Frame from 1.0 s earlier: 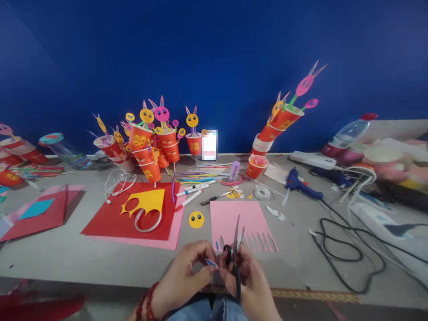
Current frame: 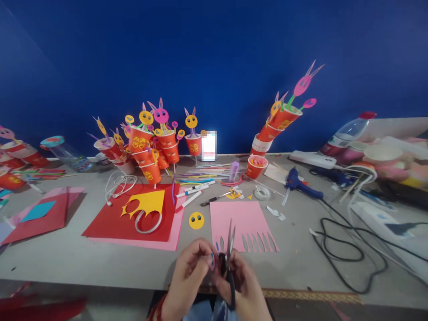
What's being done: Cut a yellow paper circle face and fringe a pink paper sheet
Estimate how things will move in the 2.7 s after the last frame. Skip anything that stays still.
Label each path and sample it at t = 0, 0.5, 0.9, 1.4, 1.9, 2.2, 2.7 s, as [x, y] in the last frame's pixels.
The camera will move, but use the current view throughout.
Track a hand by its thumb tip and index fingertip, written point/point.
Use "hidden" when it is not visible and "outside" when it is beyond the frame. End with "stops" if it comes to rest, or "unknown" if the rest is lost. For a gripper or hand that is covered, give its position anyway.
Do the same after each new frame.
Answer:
black-handled scissors: [228, 261] [223, 282] [224, 283] [227, 285] [236, 274] [240, 242] [229, 246]
small pink and blue paper ear: [213, 260] [206, 267] [204, 268] [206, 268] hidden hidden hidden
left hand: [212, 254]/[211, 263] [208, 265]/[206, 265] [202, 268]/[205, 267] [205, 267]/[207, 267] [200, 260]/[200, 263] [191, 247]/[193, 248] [210, 267]/[216, 264]
right hand: [214, 274]/[223, 270] [229, 310]/[233, 301] [229, 312]/[236, 299] [229, 310]/[238, 299] [229, 291]/[246, 288] [239, 254]/[243, 248] [239, 259]/[234, 242]

